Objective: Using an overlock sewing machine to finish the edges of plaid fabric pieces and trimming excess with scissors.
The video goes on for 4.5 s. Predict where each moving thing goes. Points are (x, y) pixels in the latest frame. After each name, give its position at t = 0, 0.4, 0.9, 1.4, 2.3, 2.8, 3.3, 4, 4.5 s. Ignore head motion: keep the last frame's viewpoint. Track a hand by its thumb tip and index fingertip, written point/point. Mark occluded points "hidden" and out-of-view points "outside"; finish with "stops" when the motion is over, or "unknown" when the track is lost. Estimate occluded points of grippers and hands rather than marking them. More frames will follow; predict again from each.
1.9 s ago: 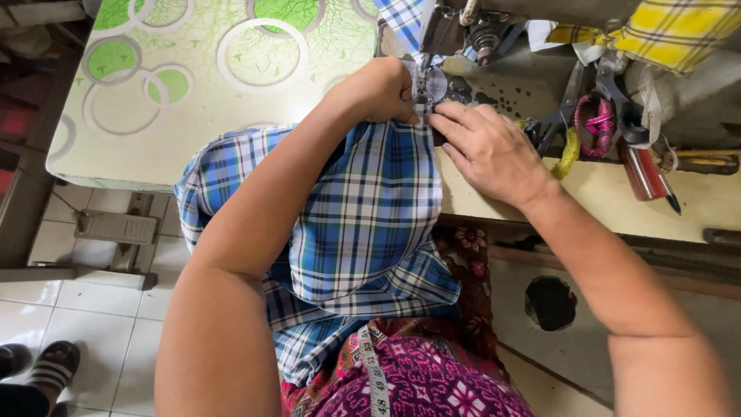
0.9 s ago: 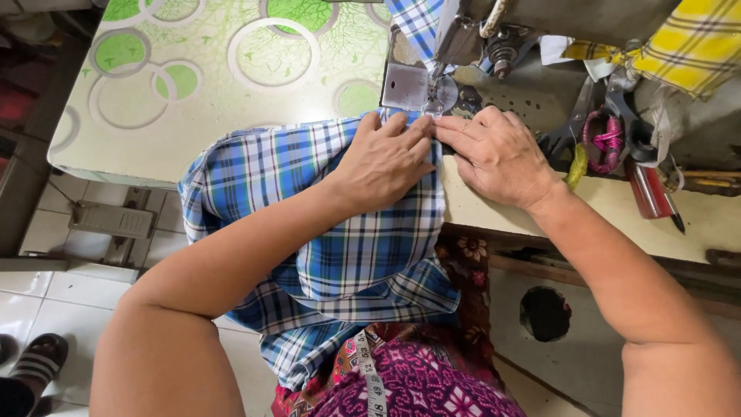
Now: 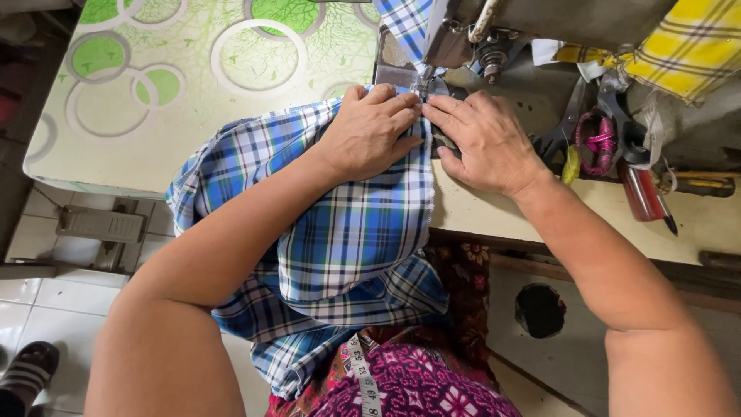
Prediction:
blue plaid fabric garment: (324, 226) (323, 225) (325, 226) (323, 225) (320, 222) (319, 217) (318, 217) (316, 218) (311, 218)
right hand: (440, 154)/(427, 111) (439, 155)/(424, 109) (448, 134)/(428, 112) (468, 61)/(468, 63) (441, 87)/(449, 88) (439, 88)/(447, 83) (440, 87)/(450, 82) (510, 160)/(498, 135) (704, 202)/(708, 165)

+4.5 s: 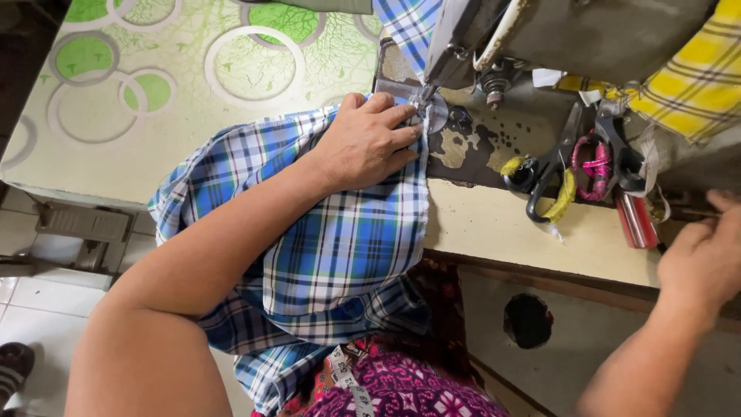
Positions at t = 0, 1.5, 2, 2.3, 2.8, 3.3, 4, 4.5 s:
blue plaid fabric garment: (308, 234) (312, 232) (301, 250) (297, 248) (313, 260) (309, 251) stops
left hand: (417, 153)/(414, 131) (420, 152)/(419, 132) (422, 232)/(407, 204) (413, 233)/(402, 210) (380, 192)/(380, 177) (352, 164)/(360, 150) (340, 158)/(373, 133) (366, 170)/(394, 177)

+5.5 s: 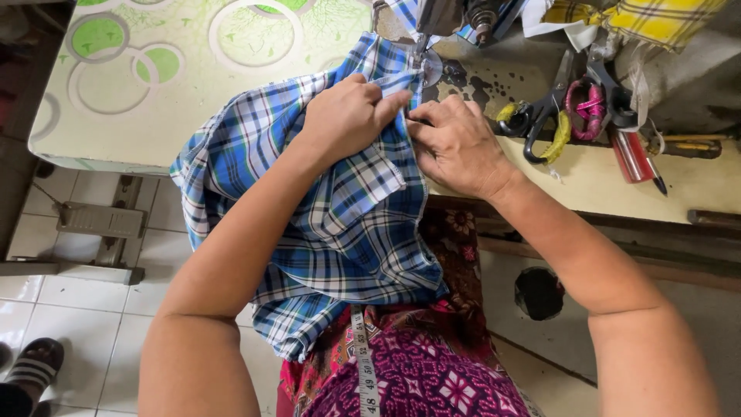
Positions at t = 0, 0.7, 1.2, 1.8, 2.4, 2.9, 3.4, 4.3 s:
left hand: (406, 101)/(373, 122) (380, 115)/(379, 70) (376, 105)/(390, 116) (398, 152)/(397, 153) (394, 140)/(385, 128) (389, 142)/(381, 132) (384, 138)/(373, 132) (384, 129)/(378, 125)
right hand: (413, 146)/(408, 131) (414, 168)/(408, 137) (416, 177)/(403, 146) (415, 183)/(397, 160) (411, 184)/(397, 157) (409, 240)/(422, 204) (379, 303)/(389, 300) (401, 162)/(404, 131)

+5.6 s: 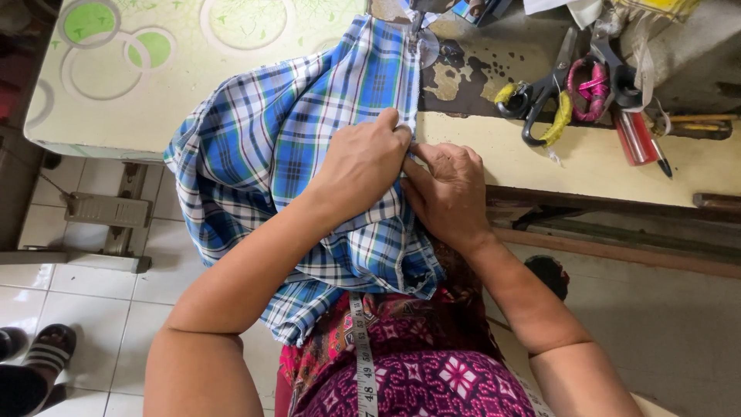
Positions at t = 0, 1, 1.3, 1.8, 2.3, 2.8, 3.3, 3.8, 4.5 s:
blue plaid fabric garment: (303, 180) (307, 178) (303, 176) (303, 170) (303, 163) (309, 161) (312, 156) stops
left hand: (395, 140)/(395, 149) (399, 142)/(398, 143) (424, 152)/(397, 160) (414, 162)/(402, 156) (410, 153)/(410, 122) (411, 140)/(410, 112) (410, 119)/(411, 86) (408, 104)/(403, 92) (408, 111)/(406, 82)
right hand: (399, 178)/(398, 159) (402, 176)/(397, 155) (417, 182)/(411, 175) (446, 86)/(414, 80) (446, 91)/(411, 75) (443, 97)/(413, 77) (440, 97)/(417, 72) (445, 41)/(422, 32) (427, 26)/(433, 22)

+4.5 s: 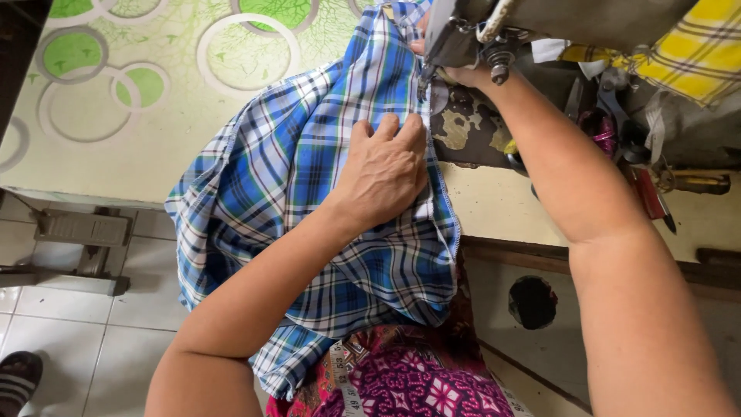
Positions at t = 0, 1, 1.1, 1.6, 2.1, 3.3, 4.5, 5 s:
blue plaid fabric garment: (317, 203) (332, 210) (335, 214) (350, 220) (341, 215) (343, 213) (339, 219) (334, 213)
left hand: (419, 166)/(418, 136) (420, 146)/(412, 154) (423, 142)/(414, 145) (396, 104)/(398, 106) (413, 97)/(411, 99) (414, 94)/(410, 100) (431, 150)/(416, 144) (426, 146)/(422, 130)
right hand: (439, 76)/(443, 69) (451, 196)/(445, 166) (450, 225)/(442, 186) (427, 217)/(429, 183) (426, 175)/(427, 127) (419, 182)/(417, 130) (413, 216)/(419, 192) (670, 193)/(683, 176)

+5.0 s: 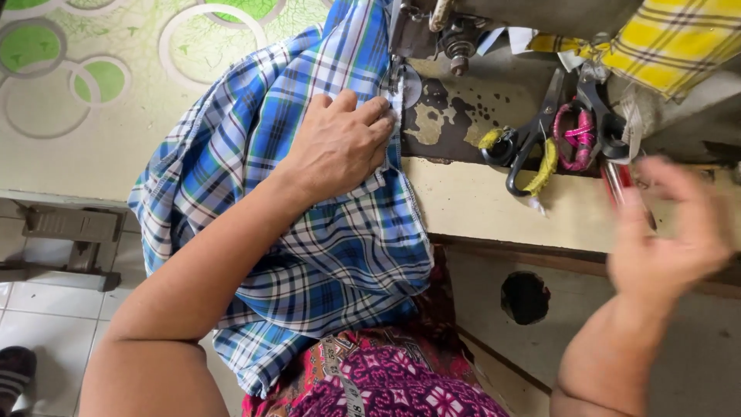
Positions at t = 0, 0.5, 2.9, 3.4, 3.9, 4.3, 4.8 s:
blue plaid fabric garment: (296, 206) (301, 210) (312, 195) (288, 204) (248, 224) (249, 229) (262, 217)
left hand: (390, 137)/(388, 120) (389, 133)/(384, 117) (385, 60)/(364, 51) (346, 74)/(320, 85) (287, 99)/(256, 108) (274, 105)/(249, 107) (284, 98)/(265, 79)
right hand: (636, 184)/(648, 166) (693, 180)/(727, 149) unknown

